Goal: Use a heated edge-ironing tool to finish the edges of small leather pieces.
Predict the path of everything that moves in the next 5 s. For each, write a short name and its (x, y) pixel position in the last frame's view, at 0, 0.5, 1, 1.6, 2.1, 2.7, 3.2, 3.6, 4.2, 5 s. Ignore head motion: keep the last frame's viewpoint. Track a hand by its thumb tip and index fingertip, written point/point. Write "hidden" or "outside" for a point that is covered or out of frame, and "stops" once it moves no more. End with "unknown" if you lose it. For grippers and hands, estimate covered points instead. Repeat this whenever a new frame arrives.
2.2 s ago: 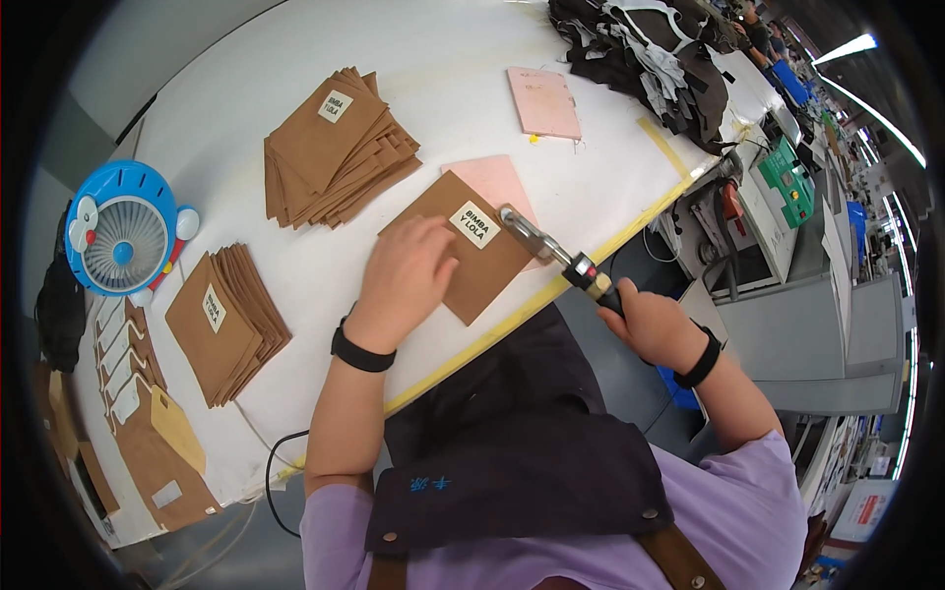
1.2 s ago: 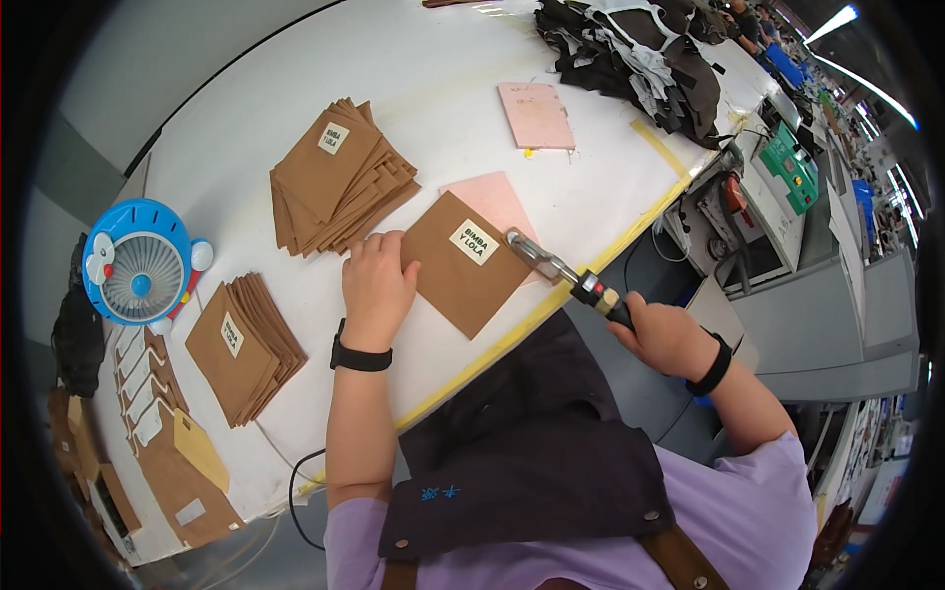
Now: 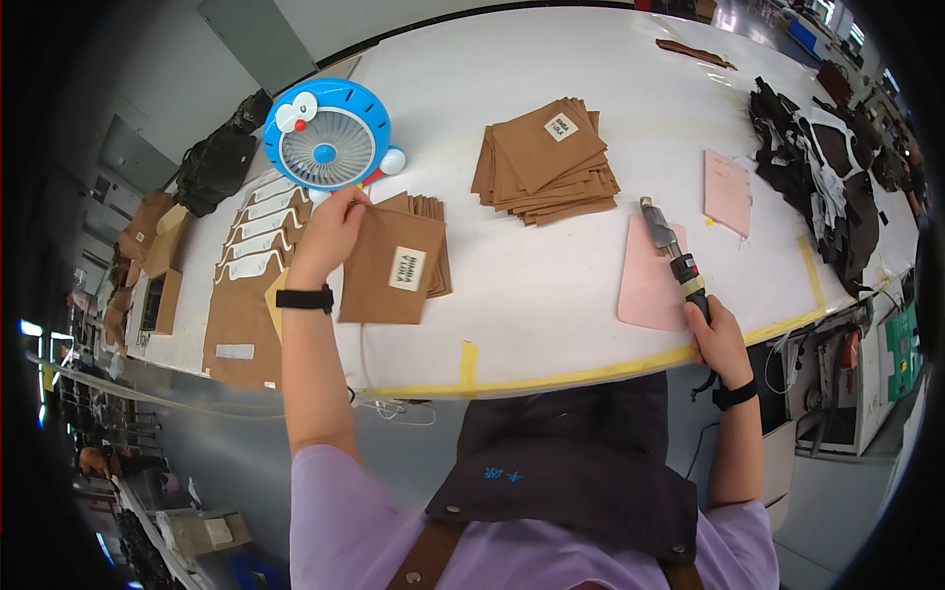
heated edge-ironing tool: (678, 260) (669, 258) (669, 260) (690, 319) (665, 268) (666, 278) (671, 272) (664, 266) (672, 274) (691, 333)
brown leather piece with label: (393, 265) (370, 248) stops
brown leather piece with label: (545, 145) (545, 145) (538, 135) (627, 266) (626, 267) (617, 269) stops
left hand: (363, 210)/(366, 206) (435, 180)/(437, 162) (536, 169)/(531, 165) (613, 318)/(614, 309) (622, 324)/(629, 315) (619, 329)/(630, 320) stops
right hand: (688, 304)/(698, 325) (681, 307)/(694, 319) (681, 310)/(691, 323) (695, 376)/(707, 375) (673, 321)/(693, 325) (673, 327)/(694, 335) (674, 316)/(694, 325) (671, 316)/(694, 321) (680, 324)/(702, 332) (694, 386)/(716, 386)

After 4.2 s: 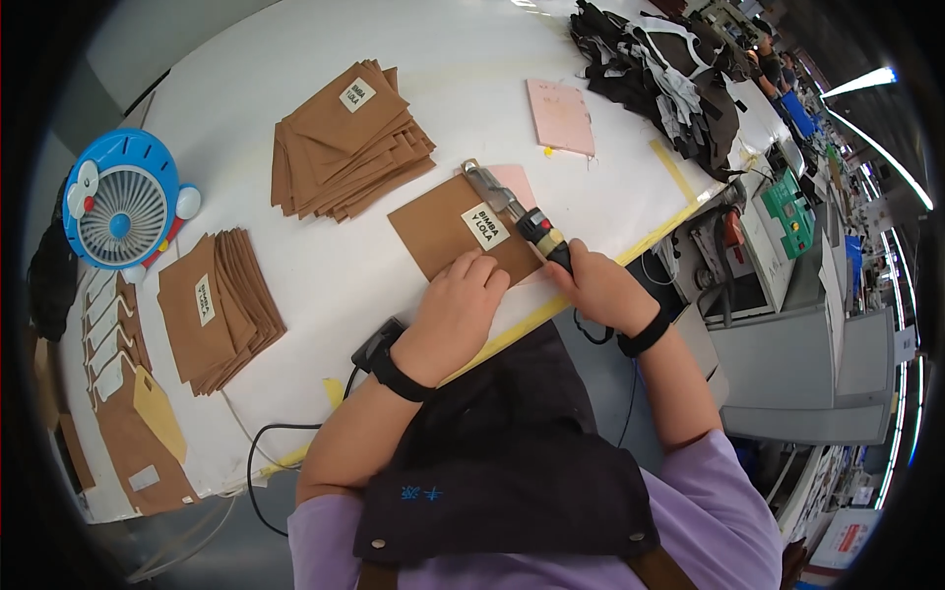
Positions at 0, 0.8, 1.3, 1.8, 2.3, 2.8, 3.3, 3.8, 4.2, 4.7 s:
heated edge-ironing tool: (526, 218) (567, 273) (552, 253) (552, 252) (521, 215) (550, 251) (534, 223) (577, 298) (548, 248) (546, 258)
right hand: (552, 268)/(578, 268) (591, 325)/(614, 317) (576, 308)/(602, 300) (574, 304)/(600, 296) (542, 260)/(569, 257) (574, 301)/(597, 294) (563, 272)/(586, 268) (602, 349)/(624, 339) (577, 301)/(600, 291) (572, 309)/(594, 301)

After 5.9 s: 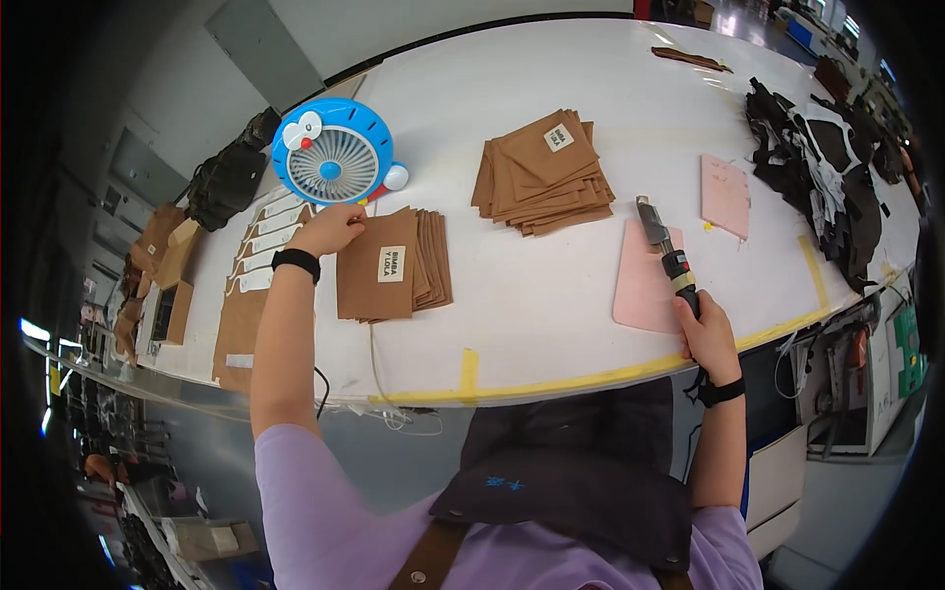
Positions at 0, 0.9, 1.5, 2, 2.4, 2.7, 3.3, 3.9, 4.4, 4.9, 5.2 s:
heated edge-ironing tool: (670, 257) (668, 254) (664, 256) (696, 283) (681, 309) (677, 317) (662, 281) (649, 249) (668, 274) (691, 322) (667, 269)
brown leather piece with label: (542, 150) (539, 148) (536, 151) (617, 270) (623, 276) (618, 277) (621, 280) (625, 284) (617, 280) stops
left hand: (360, 230)/(358, 226) (553, 177)/(546, 170) (530, 146)/(531, 139) (615, 316)/(621, 310) (627, 322)/(635, 315) (627, 327)/(633, 323) (624, 331)/(633, 326) (619, 329)/(622, 324) (626, 330)/(628, 331) stops
right hand: (678, 300)/(687, 317) (675, 303)/(684, 321) (670, 304)/(680, 320) (699, 335)/(703, 345) (686, 363)/(705, 358) (682, 371)/(703, 364) (671, 334)/(691, 331) (655, 298)/(672, 298) (677, 323)/(698, 326) (699, 373)/(722, 373) (677, 319)/(702, 314)

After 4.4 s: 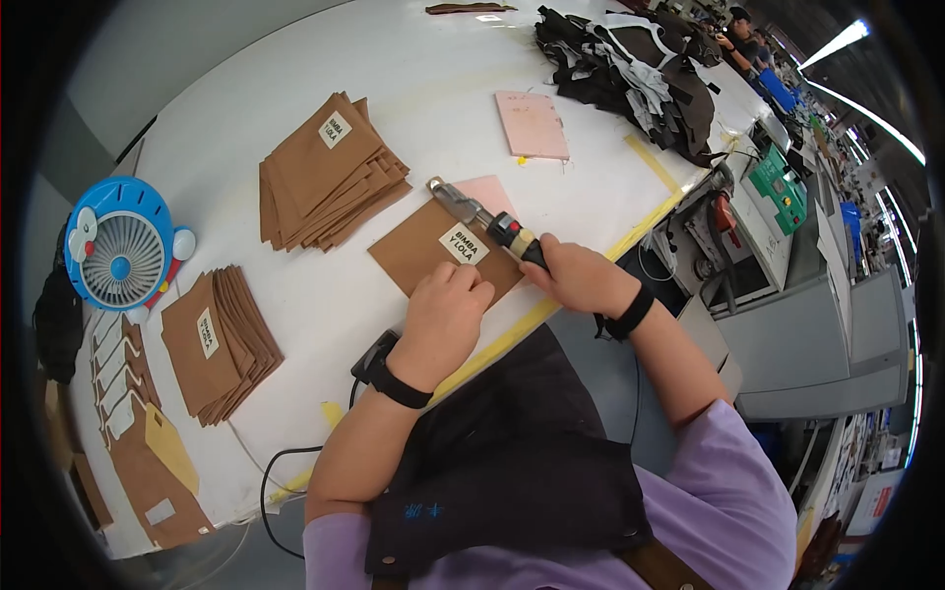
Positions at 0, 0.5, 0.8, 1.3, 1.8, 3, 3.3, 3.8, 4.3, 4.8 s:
heated edge-ironing tool: (495, 224) (541, 262) (492, 220) (554, 276) (529, 250) (530, 256) (510, 242) (498, 224) (561, 297) (494, 222)
right hand: (526, 269)/(550, 262) (574, 308)/(597, 297) (525, 266)/(548, 249) (584, 329)/(608, 312) (561, 296)/(585, 281) (567, 303)/(571, 279) (553, 284)/(561, 265) (538, 266)/(552, 253) (599, 343)/(606, 318) (535, 267)/(547, 253)

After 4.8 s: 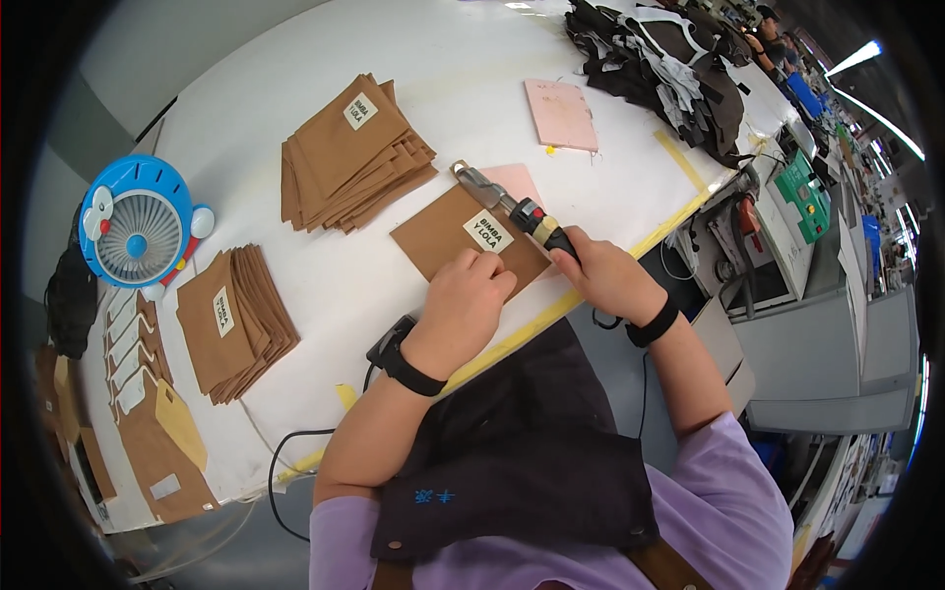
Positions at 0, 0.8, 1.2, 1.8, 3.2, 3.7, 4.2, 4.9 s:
heated edge-ironing tool: (518, 211) (509, 200) (587, 306) (502, 189) (527, 177) (528, 178) (525, 180) (575, 272)
brown leather piece with label: (467, 245) (467, 241) (458, 245) (465, 244) (213, 330) (206, 325) stops
brown leather piece with label: (344, 136) (344, 136) (344, 136) (344, 136) (344, 136) (338, 133) (337, 133) (469, 254)
left hand: (498, 291)/(500, 290) (500, 289)/(501, 288) (498, 295)/(497, 295) (506, 297)/(506, 284) (190, 293)/(188, 289) (347, 175)/(338, 164) (338, 154)/(335, 151) (497, 302)/(500, 298)
right hand: (558, 258)/(571, 245) (551, 249)/(566, 238) (619, 357)/(628, 334) (541, 225)/(540, 223) (560, 219)/(550, 212) (558, 223)/(547, 217) (556, 226)/(546, 216) (610, 323)/(611, 291)

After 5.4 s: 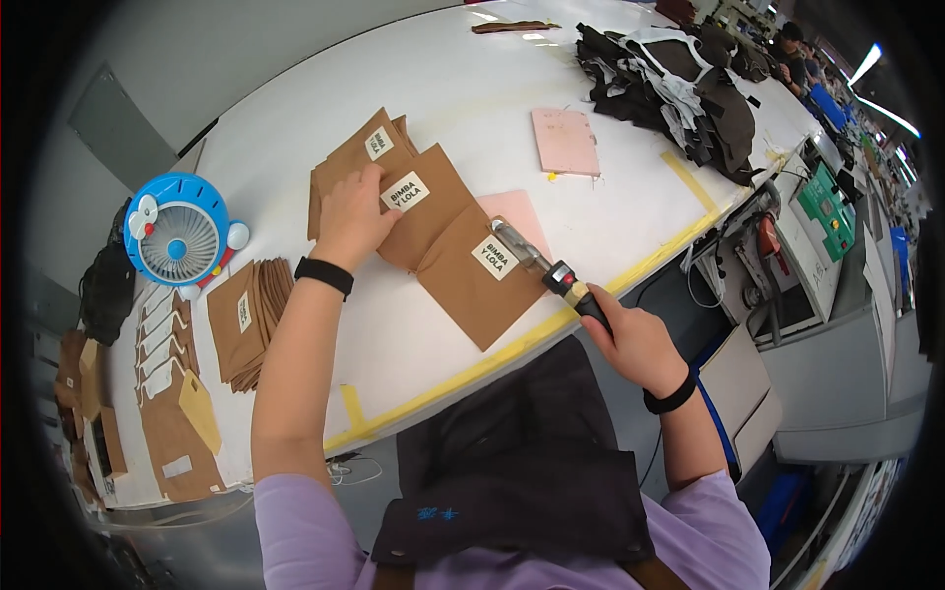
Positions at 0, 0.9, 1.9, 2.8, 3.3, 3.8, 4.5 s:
heated edge-ironing tool: (551, 271) (517, 240) (528, 231) (589, 290) (577, 281) (531, 232) (541, 245)
brown leather piece with label: (402, 206) (364, 178) stops
left hand: (394, 208)/(384, 180) (504, 336)/(506, 293) (521, 363)/(505, 313) (508, 360)/(503, 314) (510, 362)/(504, 316) (514, 364)/(509, 316) unknown
right hand: (587, 322)/(593, 289) (557, 286)/(570, 270) (565, 275)/(587, 265) (621, 336)/(641, 321) (609, 327)/(629, 315) (571, 275)/(594, 265) (580, 288)/(600, 275)

